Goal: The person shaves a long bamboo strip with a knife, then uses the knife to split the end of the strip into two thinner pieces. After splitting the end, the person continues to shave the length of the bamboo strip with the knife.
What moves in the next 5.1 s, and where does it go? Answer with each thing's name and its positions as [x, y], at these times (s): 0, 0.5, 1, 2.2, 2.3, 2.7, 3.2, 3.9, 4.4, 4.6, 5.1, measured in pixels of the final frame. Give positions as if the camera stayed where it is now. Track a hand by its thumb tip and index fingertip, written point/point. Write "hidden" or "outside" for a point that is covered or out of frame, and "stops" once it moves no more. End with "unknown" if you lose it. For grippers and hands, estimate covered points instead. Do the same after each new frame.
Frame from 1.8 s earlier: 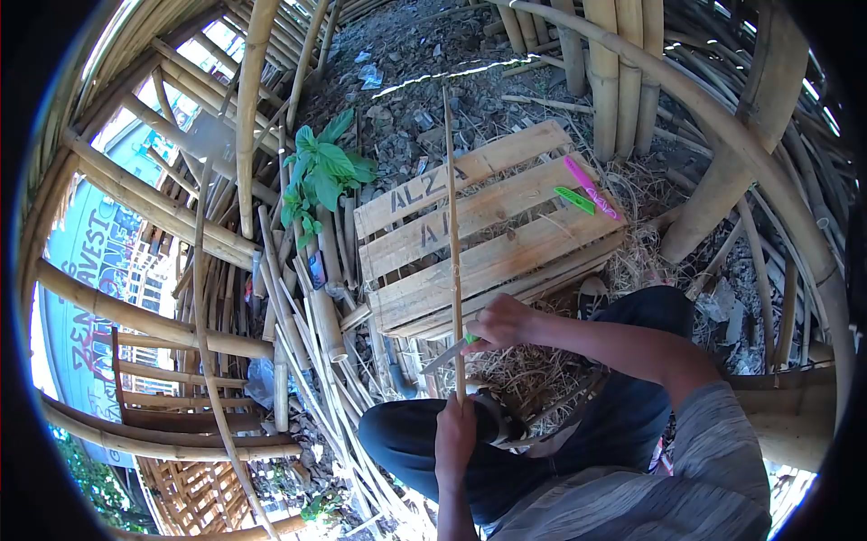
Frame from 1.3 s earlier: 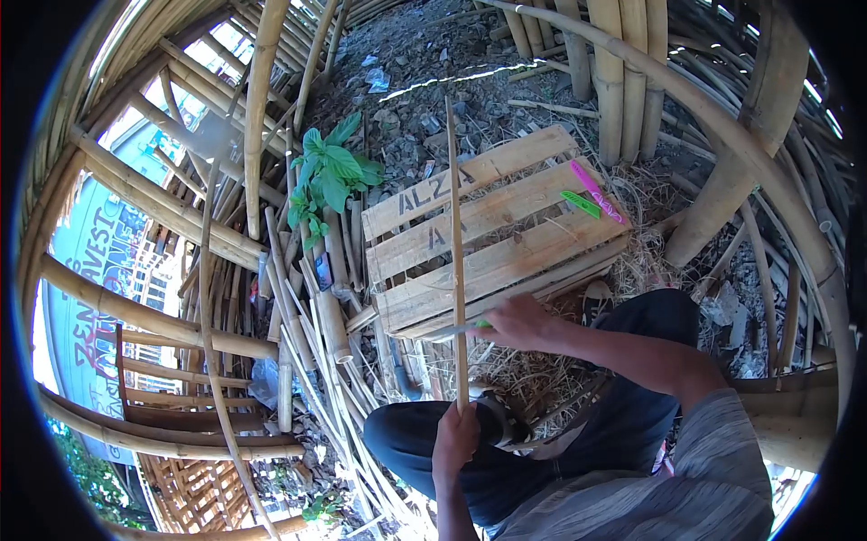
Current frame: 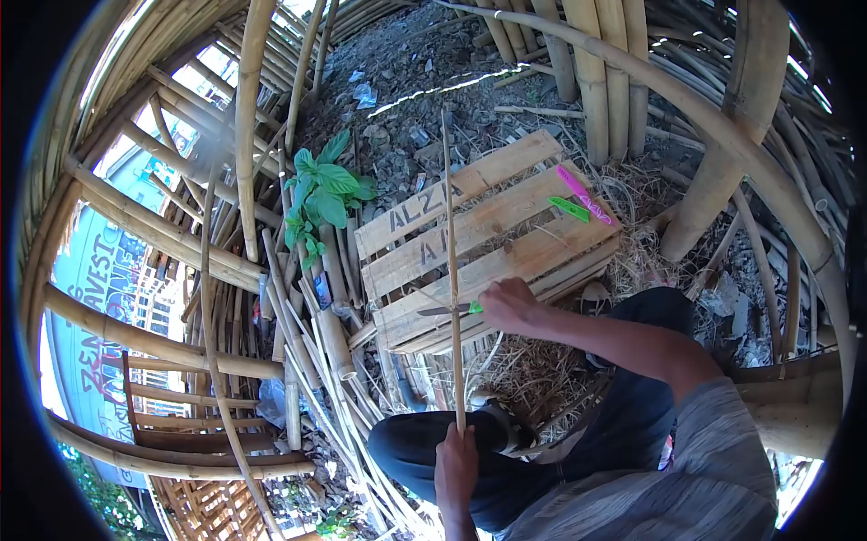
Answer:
long thin bamboo strip: [454, 277] [458, 292] [449, 297] [451, 294] [454, 297] [469, 298] [459, 300] [463, 310] [459, 306] [456, 300] [468, 291]
green-handled knife: [467, 308] [478, 306] [467, 316] [459, 371] [467, 313] [478, 295] [467, 331] [477, 301] [471, 329] [464, 362] [476, 297]
left hand: [469, 426]/[466, 440] [476, 447]/[473, 459] [475, 455]/[470, 465] [471, 453]/[466, 464] [474, 459]/[468, 469] [483, 473]/[478, 462] [473, 468]/[471, 469] [469, 455]/[487, 467] [473, 460]/[489, 474] [473, 452]/[488, 463] [479, 454]/[494, 469]
right hand: [490, 308]/[499, 309] [490, 306]/[496, 306] [492, 321]/[497, 322] [482, 362]/[488, 359] [484, 340]/[489, 339] [492, 329]/[497, 328] [488, 328]/[493, 327] [483, 311]/[495, 301] [472, 336]/[495, 327] [468, 369]/[490, 355] [483, 306]/[502, 296]

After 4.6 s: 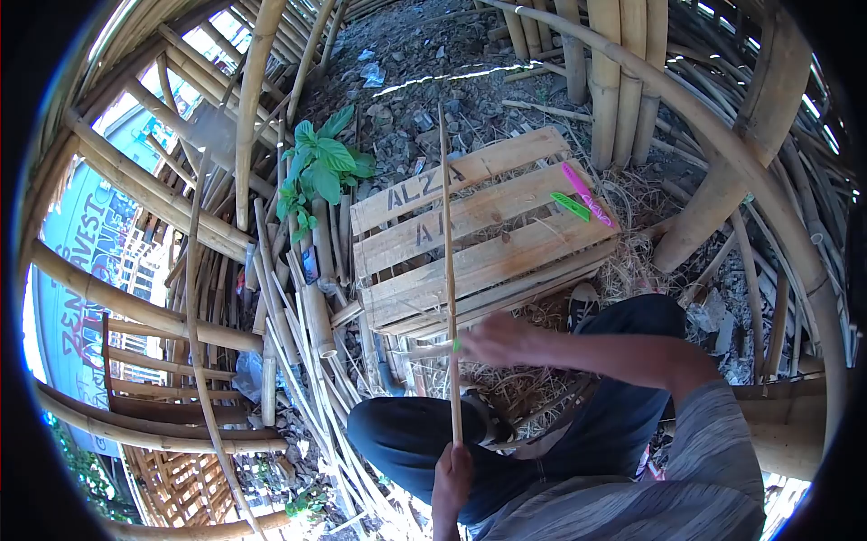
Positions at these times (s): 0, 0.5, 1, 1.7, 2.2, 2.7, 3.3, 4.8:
long thin bamboo strip: [450, 284] [463, 277] [467, 271] [458, 288] [454, 285] [452, 296] [454, 286] [449, 291]
green-handled knife: [452, 348] [471, 283] [479, 275] [468, 289] [464, 288] [460, 294] [452, 350] [455, 325]
left hand: [455, 441]/[469, 454] [461, 444]/[475, 460] [467, 436]/[482, 454] [446, 461]/[464, 478] [454, 453]/[463, 467] [433, 460]/[447, 481] [450, 451]/[458, 465] [447, 461]/[454, 478]
right hand: [456, 355]/[480, 344] [477, 292]/[497, 285] [485, 286]/[502, 278] [473, 297]/[494, 284] [468, 298]/[490, 290] [463, 303]/[478, 284] [461, 330]/[480, 316] [463, 313]/[485, 307]

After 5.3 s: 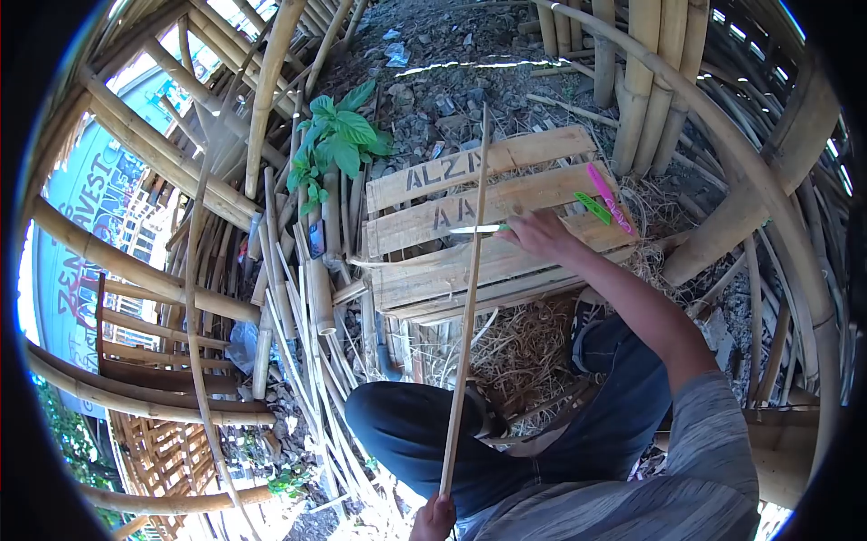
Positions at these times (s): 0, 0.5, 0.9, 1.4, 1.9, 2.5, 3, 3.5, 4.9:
long thin bamboo strip: [470, 300] [449, 313] [461, 294] [473, 284] [468, 266] [467, 275] [467, 277] [461, 288] [470, 280]
green-handled knife: [497, 229] [561, 172] [498, 228] [497, 249] [480, 325] [493, 258] [502, 230] [495, 235] [483, 288]
left hand: [448, 511]/[448, 500] [393, 536]/[402, 530] [454, 486]/[454, 485] [472, 455]/[476, 470] [458, 412]/[474, 432] [452, 422]/[469, 444] [453, 422]/[468, 446] [454, 488]/[448, 475] [465, 447]/[465, 462]
right hand: [497, 246]/[521, 243] [557, 174]/[570, 183] [500, 228]/[529, 239] [498, 258]/[520, 259] [480, 331]/[502, 323] [491, 267]/[514, 265] [497, 245]/[518, 245] [493, 242]/[519, 248] [484, 294]/[509, 287]

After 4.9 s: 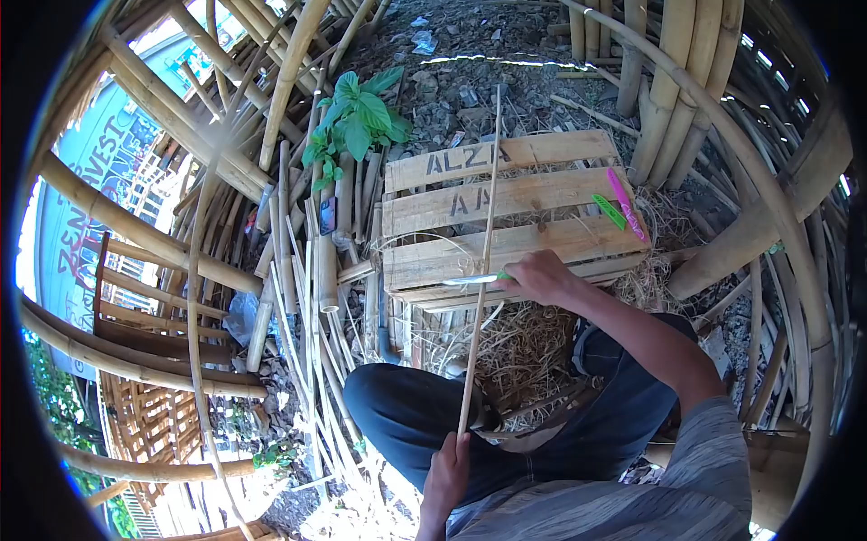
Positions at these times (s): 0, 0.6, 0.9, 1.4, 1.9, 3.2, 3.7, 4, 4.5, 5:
long thin bamboo strip: [485, 268] [486, 286] [492, 284] [493, 267] [500, 263] [503, 285] [499, 289] [501, 296] [497, 321] [490, 319]
green-handled knife: [496, 277] [519, 218] [517, 227] [518, 227] [521, 226] [586, 187] [527, 199] [527, 190] [536, 242] [527, 251]
left hand: [464, 435]/[462, 451] [460, 469]/[464, 471] [465, 446]/[457, 441] [485, 275]/[505, 298] [504, 285]/[503, 306] [503, 294]/[502, 321] [507, 284]/[501, 308] [513, 288]/[519, 299] [523, 280]/[516, 286] [516, 287]/[518, 289]
right hand: [497, 284]/[521, 280] [517, 222]/[540, 227] [515, 232]/[537, 241] [518, 232]/[537, 239] [518, 233]/[539, 238] [571, 178]/[591, 195] [525, 205]/[543, 208] [520, 204]/[524, 213] [533, 243]/[522, 253] [482, 409]/[497, 412]

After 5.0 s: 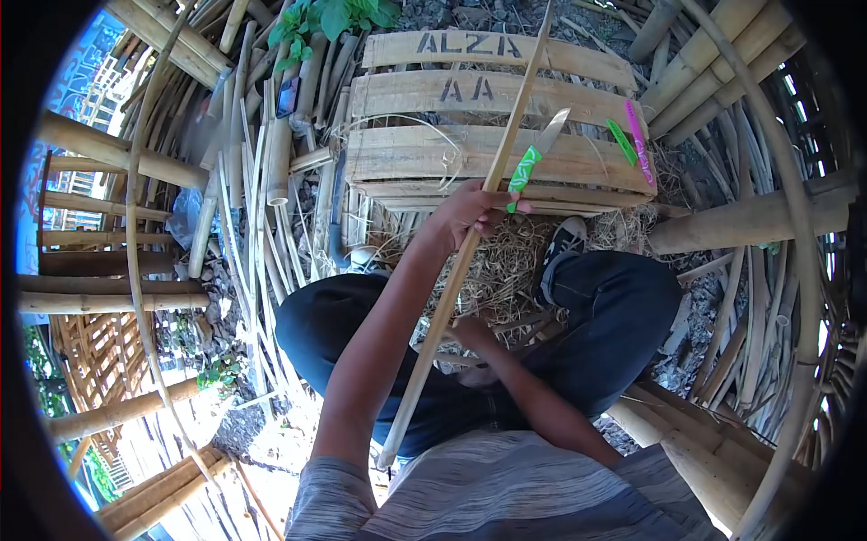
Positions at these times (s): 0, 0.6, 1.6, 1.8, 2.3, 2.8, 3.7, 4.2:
long thin bamboo strip: [477, 227] [493, 167] [484, 192] [474, 196] [477, 186] [483, 173] [479, 169] [490, 169]
green-handled knife: [535, 154] [543, 142] [537, 156] [542, 119] [539, 110] [536, 115] [501, 157] [530, 134]
left hand: [515, 194]/[516, 197] [519, 179]/[520, 181] [502, 203]/[502, 204] [485, 206]/[485, 203] [471, 170]/[492, 189] [476, 161]/[490, 193] [466, 186]/[480, 214] [488, 199]/[479, 207]
right hand: [441, 328]/[456, 333] [449, 355]/[457, 356] [527, 161]/[521, 170] [542, 122]/[538, 140] [536, 120]/[542, 138] [535, 126]/[552, 126] [499, 158]/[518, 178] [524, 139]/[545, 157]

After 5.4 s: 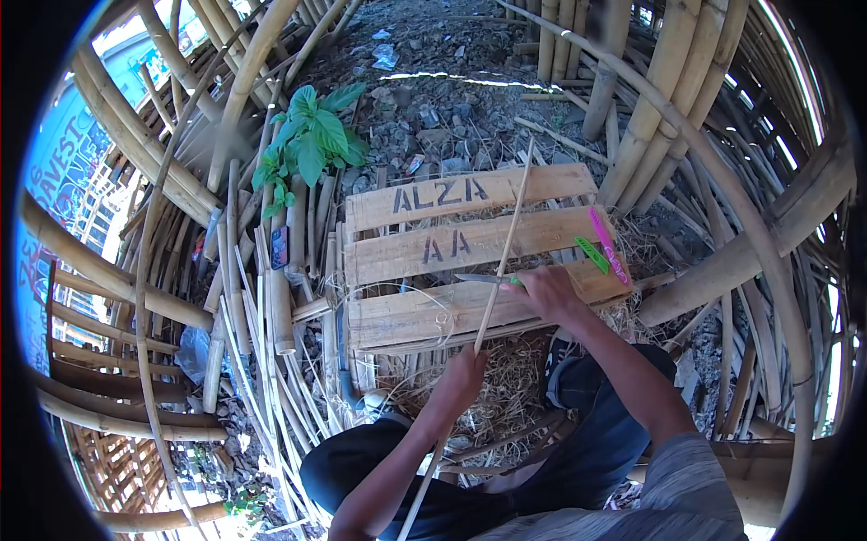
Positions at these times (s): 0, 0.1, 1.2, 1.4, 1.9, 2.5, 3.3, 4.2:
long thin bamboo strip: [484, 329] [481, 329] [470, 327] [475, 325] [477, 320] [476, 321] [477, 319] [472, 352]
green-handled knife: [504, 280] [502, 281] [491, 290] [509, 294] [504, 287] [549, 239] [502, 292] [503, 292]
left hand: [484, 351]/[473, 359] [482, 352]/[471, 361] [469, 360]/[460, 369] [475, 358]/[462, 366] [475, 355]/[462, 362] [473, 362]/[460, 373] [468, 362]/[457, 372] [456, 427]/[450, 434]
right hand: [503, 287]/[521, 286] [502, 289]/[521, 289] [490, 301]/[508, 288] [510, 306]/[519, 300] [510, 296]/[520, 298] [553, 247]/[561, 252] [512, 299]/[523, 299] [517, 296]/[523, 295]

